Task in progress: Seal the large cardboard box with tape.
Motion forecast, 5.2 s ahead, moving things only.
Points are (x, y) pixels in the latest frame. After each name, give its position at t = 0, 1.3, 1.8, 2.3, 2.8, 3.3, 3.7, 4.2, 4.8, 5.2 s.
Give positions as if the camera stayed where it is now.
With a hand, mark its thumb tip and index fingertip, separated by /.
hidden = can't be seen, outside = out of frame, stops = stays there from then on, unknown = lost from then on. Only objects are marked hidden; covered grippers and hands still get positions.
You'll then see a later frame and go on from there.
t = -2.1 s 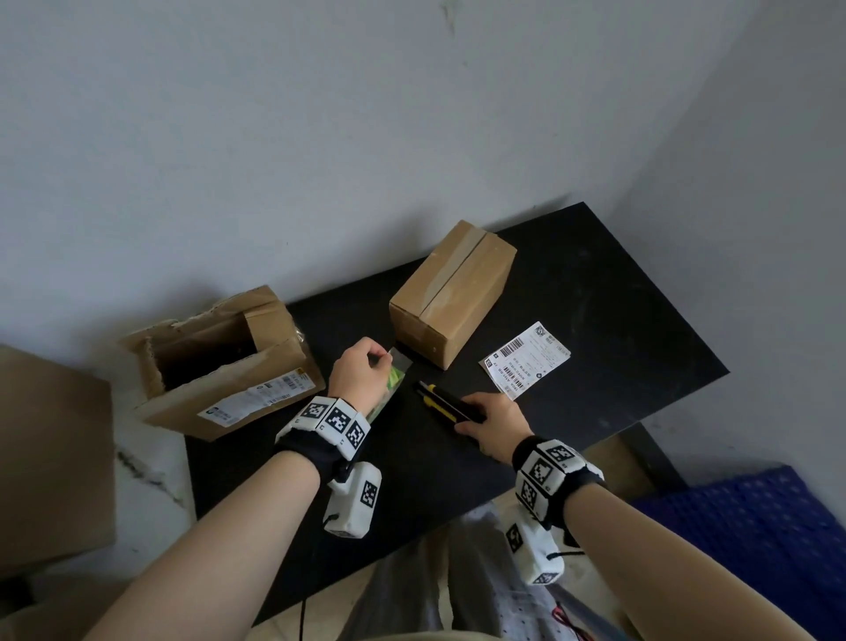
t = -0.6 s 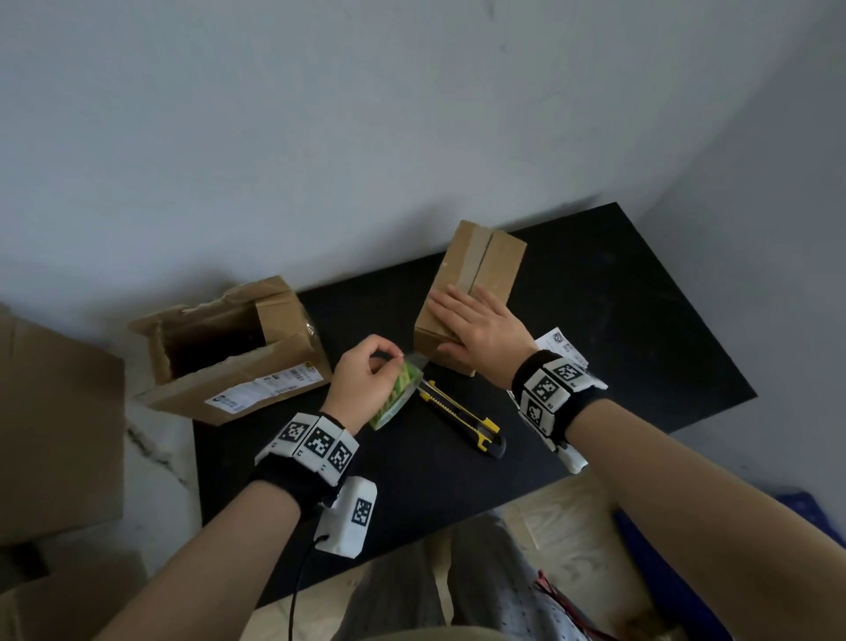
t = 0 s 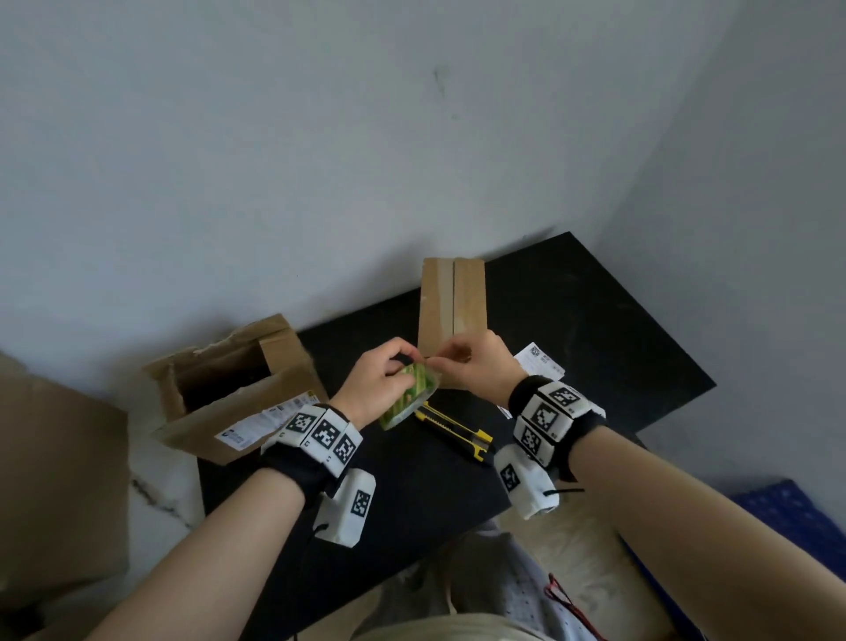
green roll of clear tape: (408, 394) (394, 364) (400, 373) (421, 390) (413, 389) (390, 385) (389, 390) (393, 383) (393, 387) (396, 392)
yellow and black utility knife: (455, 432) (455, 432) (455, 432) (455, 432) (455, 432) (455, 432) (455, 432) (440, 420) (461, 428) (466, 417)
left hand: (417, 375)/(424, 359) (428, 339)/(411, 347) (434, 347)/(422, 349) (440, 355)/(433, 374) (417, 367)/(418, 382) (415, 373)/(401, 385) (415, 374)/(416, 367) (411, 373)/(410, 363) (410, 372)/(413, 368) (416, 362)/(413, 367)
right hand: (429, 357)/(431, 361) (498, 352)/(496, 366) (499, 351)/(496, 369) (506, 341)/(532, 343) (454, 390)/(435, 342) (465, 391)/(434, 345) (471, 384)/(456, 351) (443, 434)/(451, 404) (468, 449)/(475, 423) (457, 430)/(468, 401)

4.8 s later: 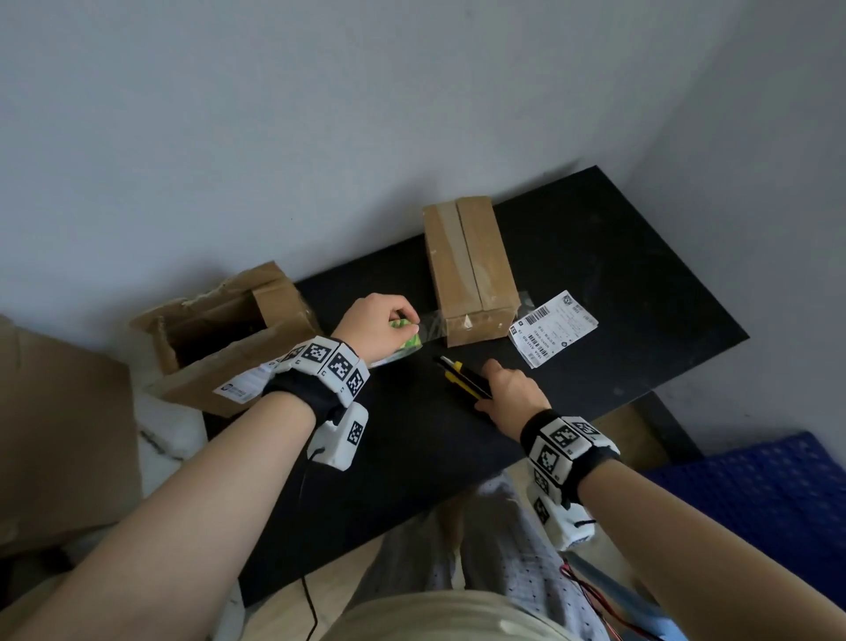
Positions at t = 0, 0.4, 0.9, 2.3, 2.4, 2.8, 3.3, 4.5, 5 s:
green roll of clear tape: (398, 341) (400, 352) (403, 359) (406, 360) (408, 359) (401, 345) (394, 357) (422, 394) (445, 378)
yellow and black utility knife: (471, 382) (476, 372) (444, 351) (472, 405) stops
left hand: (416, 325)/(419, 320) (422, 314)/(419, 319) (419, 318)/(420, 324) (419, 330)/(419, 330) (420, 330)/(420, 330) (420, 336)/(418, 331) (416, 351)/(410, 343) (415, 376)/(415, 355) (459, 326)/(445, 302)
right hand: (478, 404)/(485, 377) (466, 387)/(479, 356) (462, 379)/(460, 366) (479, 368)/(479, 342) (480, 352)/(470, 317) (477, 347)/(453, 295) (480, 348)/(453, 295) (538, 357)/(524, 299) (530, 348)/(518, 290)

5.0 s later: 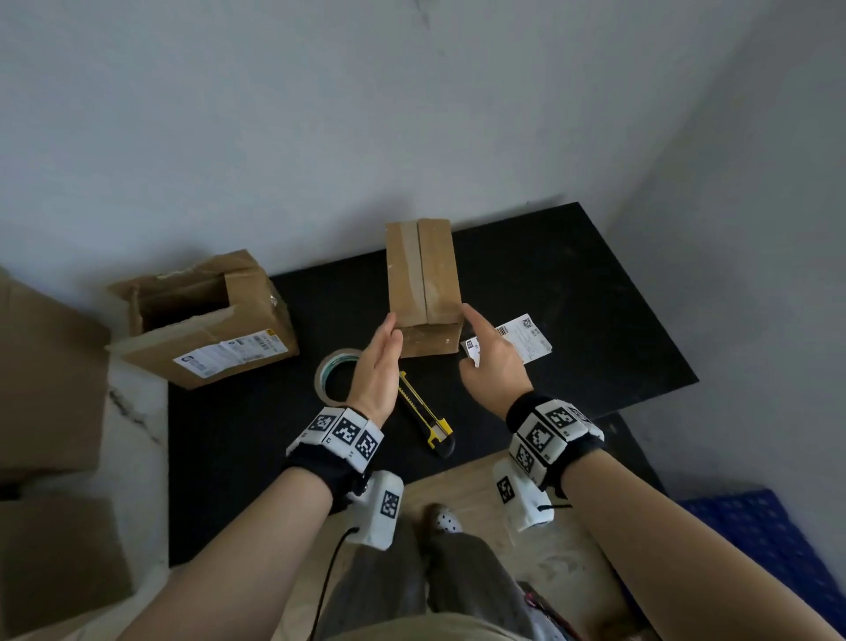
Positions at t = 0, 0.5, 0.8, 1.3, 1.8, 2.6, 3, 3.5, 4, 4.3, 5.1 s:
closed brown cardboard box: (424, 287) (428, 283) (424, 281) (423, 280) (425, 281) (421, 279) (420, 279) (403, 278) (408, 275) (407, 280) (399, 280)
left hand: (399, 328)/(395, 306) (396, 331)/(393, 311) (383, 335)/(396, 296) (397, 337)/(400, 305) (403, 331)/(407, 309) (402, 332)/(407, 308) (398, 330)/(406, 309) (359, 312)/(368, 291) (424, 327)/(387, 277) (370, 321)/(381, 270) (387, 309)/(382, 291)
right hand: (468, 359)/(464, 303) (485, 366)/(464, 320) (488, 322)/(470, 292) (466, 328)/(454, 300) (462, 319)/(457, 298) (416, 333)/(412, 289) (436, 334)/(418, 292) (466, 333)/(440, 295) (476, 307)/(445, 263) (464, 297)/(450, 231) (420, 299)/(449, 247)

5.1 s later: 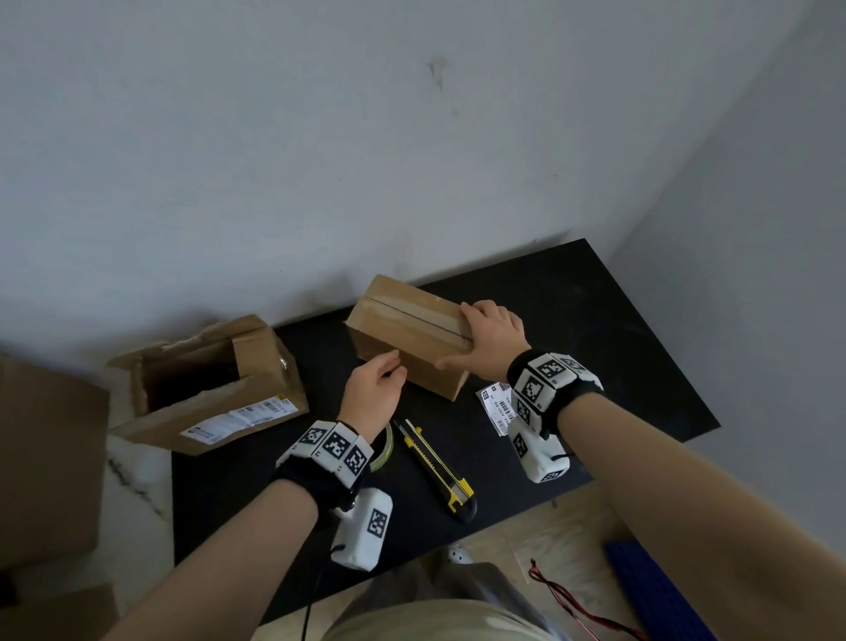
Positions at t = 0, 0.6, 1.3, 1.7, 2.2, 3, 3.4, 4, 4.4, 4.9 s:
closed brown cardboard box: (412, 334) (437, 337) stops
green roll of clear tape: (375, 447) (375, 447) (375, 447) (375, 447) (359, 444) (366, 456) (374, 475) (345, 482) (374, 438) (389, 414)
left hand: (404, 371)/(396, 349) (410, 378)/(402, 329) (420, 374)/(434, 345) (394, 399)/(391, 363) (367, 478)/(380, 437) (366, 472)/(375, 452) (375, 484)/(383, 467) (349, 464)/(355, 479) (376, 428)/(385, 430) (390, 422)/(398, 412)
right hand: (437, 358)/(462, 300) (467, 369)/(472, 342) (452, 397)/(459, 347) (482, 398)/(470, 365) (431, 459)/(431, 448) (383, 471)/(385, 433) (391, 462)/(396, 460) (448, 392)/(451, 382) (429, 393)/(433, 382) (472, 371)/(487, 362)

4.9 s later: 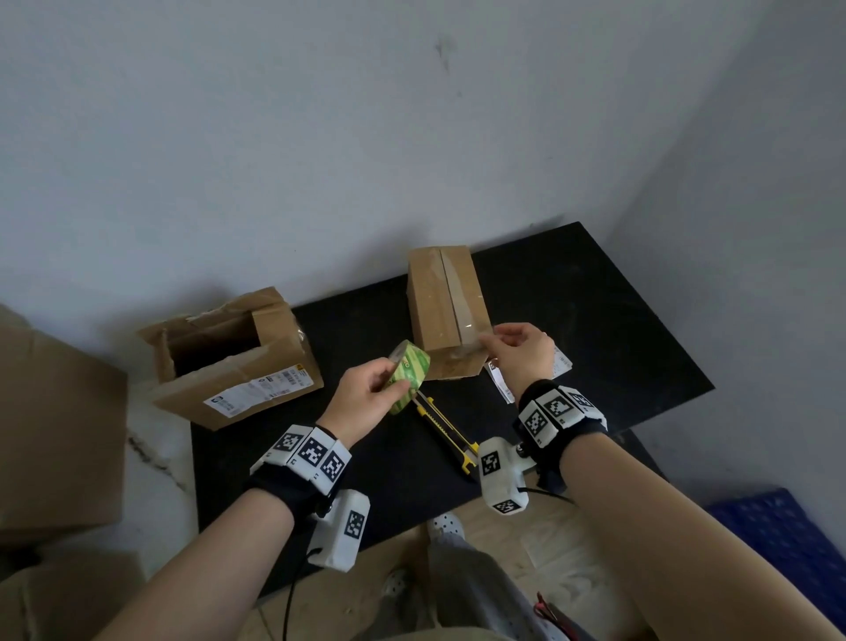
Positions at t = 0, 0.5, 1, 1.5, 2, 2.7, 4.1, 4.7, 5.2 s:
green roll of clear tape: (406, 374) (406, 369) (408, 361) (421, 344) (421, 306) (413, 293) (414, 332) (406, 359) (404, 367)
left hand: (407, 381)/(415, 372) (405, 382)/(412, 371) (408, 385)/(415, 370) (421, 366)/(427, 348) (432, 347)/(438, 321) (423, 340)/(429, 316) (426, 359)/(426, 351) (410, 355)/(409, 362) (407, 368)/(411, 363)
right hand: (481, 335)/(495, 327) (487, 333)/(498, 327) (484, 334)/(498, 331) (492, 327)/(507, 317) (446, 307)/(431, 313) (436, 300)/(421, 291) (439, 310)/(442, 314) (443, 320)/(447, 322) (446, 338)/(466, 330)

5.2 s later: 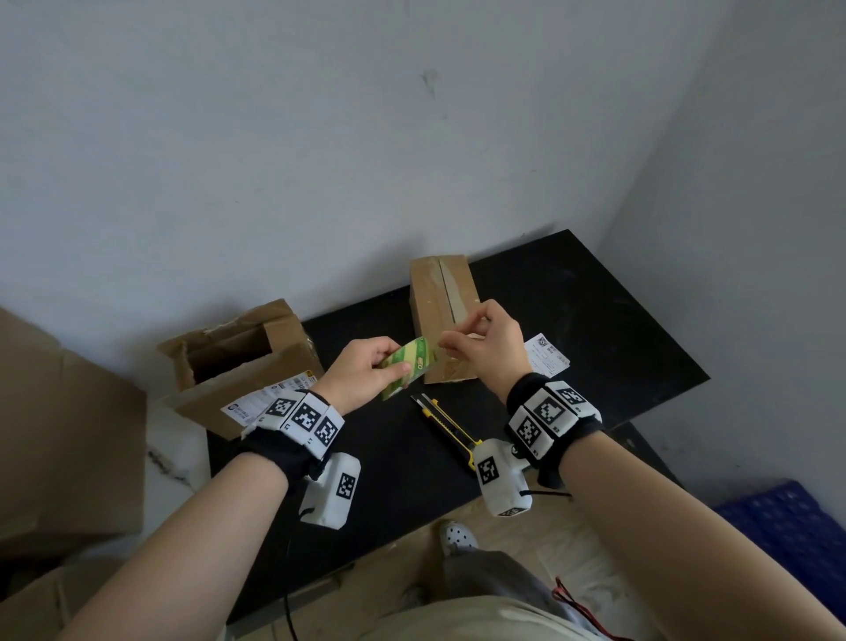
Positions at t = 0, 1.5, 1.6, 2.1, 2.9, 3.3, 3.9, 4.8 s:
green roll of clear tape: (407, 366) (387, 362) (390, 361) (383, 368) (391, 370) (394, 374) (392, 381) (378, 382)
left hand: (410, 365)/(413, 361) (411, 347)/(396, 356) (414, 346)/(398, 350) (411, 350)/(403, 342) (417, 355)/(412, 349) (419, 355)/(412, 352) (401, 366)/(406, 356) (396, 376)/(397, 365)
right hand: (444, 335)/(463, 327) (528, 322)/(546, 311) (522, 322)/(545, 315) (507, 330)/(539, 321) (481, 345)/(483, 352) (487, 338)/(492, 344) (442, 374)/(420, 338) (436, 395)/(441, 383)

